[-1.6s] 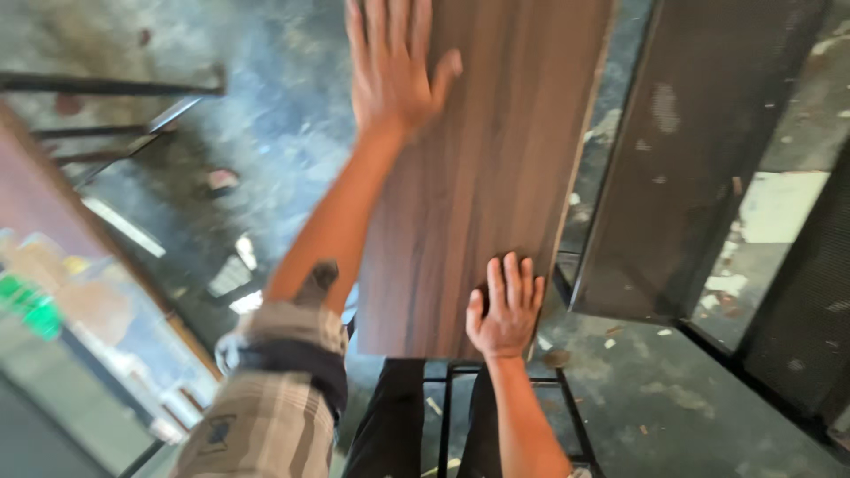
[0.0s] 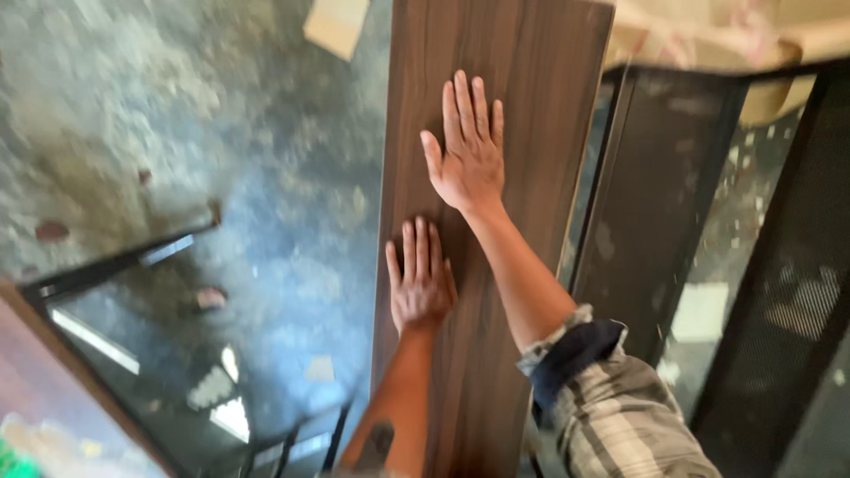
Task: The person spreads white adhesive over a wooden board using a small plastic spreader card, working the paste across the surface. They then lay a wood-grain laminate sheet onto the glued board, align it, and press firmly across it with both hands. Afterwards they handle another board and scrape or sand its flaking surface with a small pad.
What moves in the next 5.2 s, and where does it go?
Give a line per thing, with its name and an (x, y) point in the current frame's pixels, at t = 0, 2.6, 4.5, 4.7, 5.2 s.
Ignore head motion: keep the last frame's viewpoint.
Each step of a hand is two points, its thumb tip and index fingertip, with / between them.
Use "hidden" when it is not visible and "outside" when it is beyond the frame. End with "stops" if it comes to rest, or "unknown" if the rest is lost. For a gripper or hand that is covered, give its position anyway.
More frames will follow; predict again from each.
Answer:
left hand: (446, 261)/(429, 226) (427, 466)/(417, 436) (488, 235)/(477, 183) (458, 309)/(452, 269) (515, 231)/(509, 188)
right hand: (423, 121)/(450, 69) (462, 379)/(483, 358) (465, 394)/(482, 365) (464, 391)/(480, 361) (462, 400)/(477, 371)

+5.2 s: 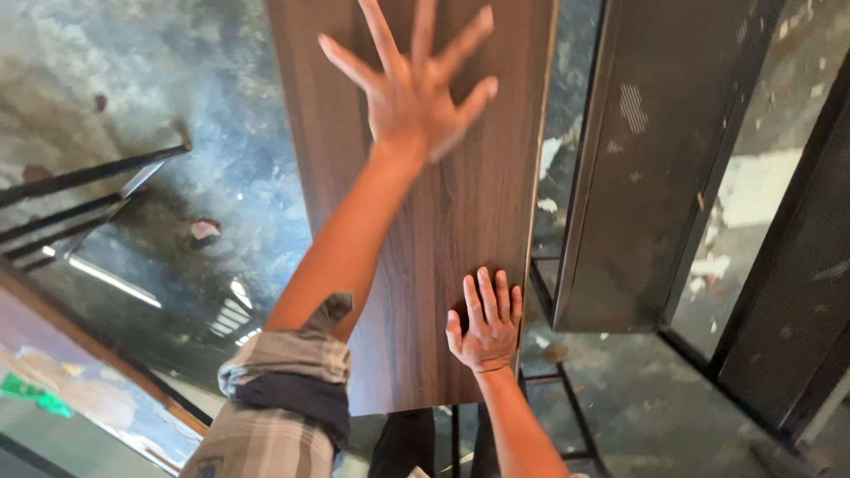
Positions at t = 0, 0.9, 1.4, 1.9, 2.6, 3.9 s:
left hand: (487, 83)/(474, 19) (440, 312)/(420, 275) (409, 380)/(387, 345) outside/(373, 477) outside outside
right hand: (453, 310)/(468, 276) (467, 293)/(476, 261) (452, 284)/(467, 238) (574, 370)/(604, 378) (500, 368)/(503, 362) outside/(377, 470)

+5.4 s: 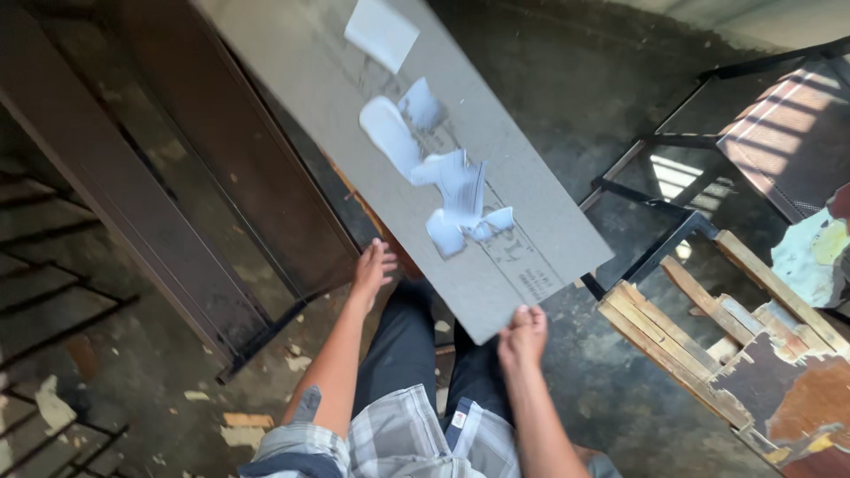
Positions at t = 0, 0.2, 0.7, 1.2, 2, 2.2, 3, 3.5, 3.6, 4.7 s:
grey laminate sheet with white glue: (405, 126) (399, 106) (417, 110) (418, 127) (425, 108) (389, 96) (271, 147) outside outside outside
white plastic spreader card: (381, 33) (381, 33) (381, 33) (424, 78) (419, 99) (425, 97) hidden hidden hidden outside
left hand: (383, 226)/(397, 233) (381, 233)/(389, 232) (339, 246)/(335, 230) (320, 246)/(319, 231) (302, 272)/(297, 268) (317, 298)/(326, 306) (189, 383)/(185, 362) outside outside outside
right hand: (523, 286)/(531, 284) (465, 300)/(467, 302) (479, 160)/(480, 159) (463, 100)/(487, 90) (465, 113)/(490, 89) (468, 99)/(487, 92) (165, 157)/(166, 145) outside outside outside

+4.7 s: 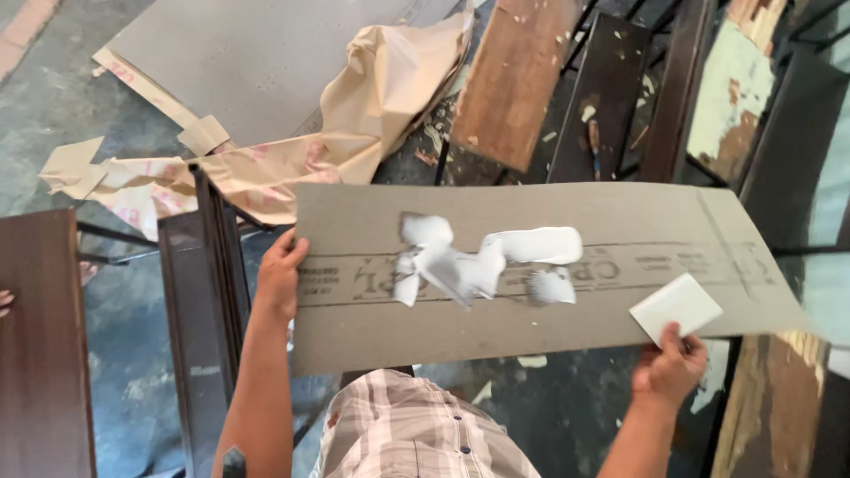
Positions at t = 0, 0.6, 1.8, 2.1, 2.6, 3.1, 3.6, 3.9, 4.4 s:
grey laminate sheet with white glue: (538, 272) (520, 65) outside outside outside outside outside (523, 27) (541, 16)
white plastic spreader card: (675, 309) (654, 153) hidden hidden outside outside (482, 4) (496, 24) (499, 22)
left hand: (306, 240)/(315, 226) (303, 47)/(308, 44) unknown
right hand: (673, 326)/(685, 327) (645, 165)/(667, 168) outside outside outside outside (467, 14)/(456, 12) (483, 34)/(478, 39) outside

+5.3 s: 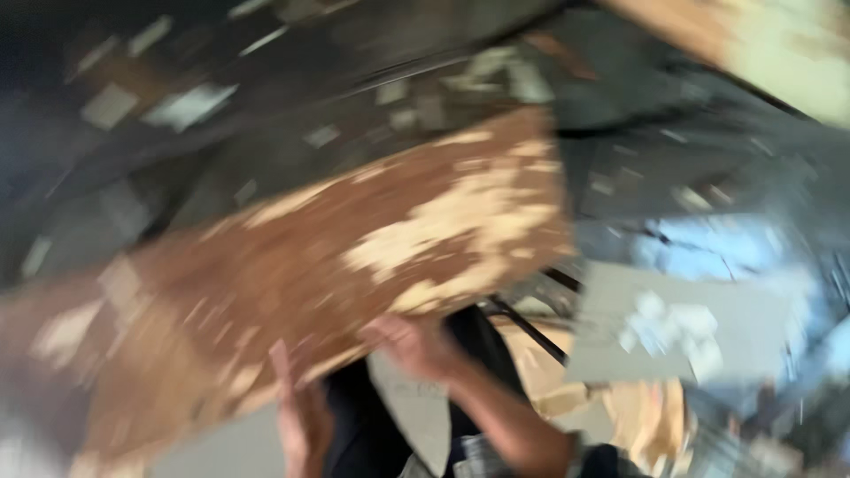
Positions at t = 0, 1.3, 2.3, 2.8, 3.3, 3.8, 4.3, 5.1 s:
small brown and cream scraping piece: hidden (676, 208) (650, 200) (631, 206) (560, 134) (552, 144) hidden hidden
left hand: (311, 375)/(286, 342) (366, 354)/(354, 340) (332, 362)/(322, 358) (460, 337)/(451, 327) (382, 384)/(374, 377) (296, 448)/(279, 453) (338, 425)/(316, 424) outside/(41, 435)
right hand: (380, 339)/(373, 333) (664, 209)/(674, 209) (636, 186)/(663, 194) (644, 212)/(647, 203) (562, 152)/(589, 132) (545, 137)/(548, 133) (249, 295)/(231, 280) (86, 316)/(78, 298)

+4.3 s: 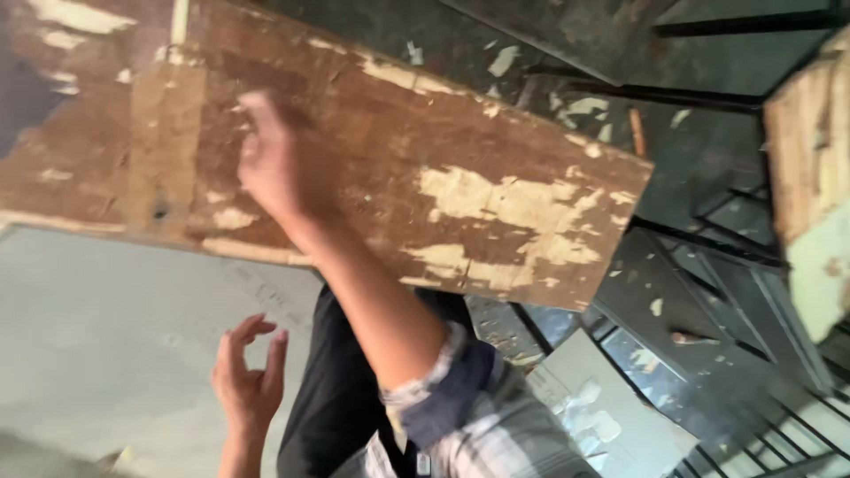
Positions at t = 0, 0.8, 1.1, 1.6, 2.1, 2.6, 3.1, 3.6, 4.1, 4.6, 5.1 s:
small brown and cream scraping piece: hidden hidden hidden hidden hidden outside (417, 168) outside (1, 63) hidden hidden
left hand: (277, 333)/(256, 319) outside outside outside outside outside outside outside outside outside outside
right hand: (289, 143)/(285, 114) (101, 22)/outside (61, 12)/outside outside outside (28, 115)/outside (426, 162)/(402, 149) outside (55, 39)/outside (301, 236)/(291, 230) (504, 252)/(501, 248)

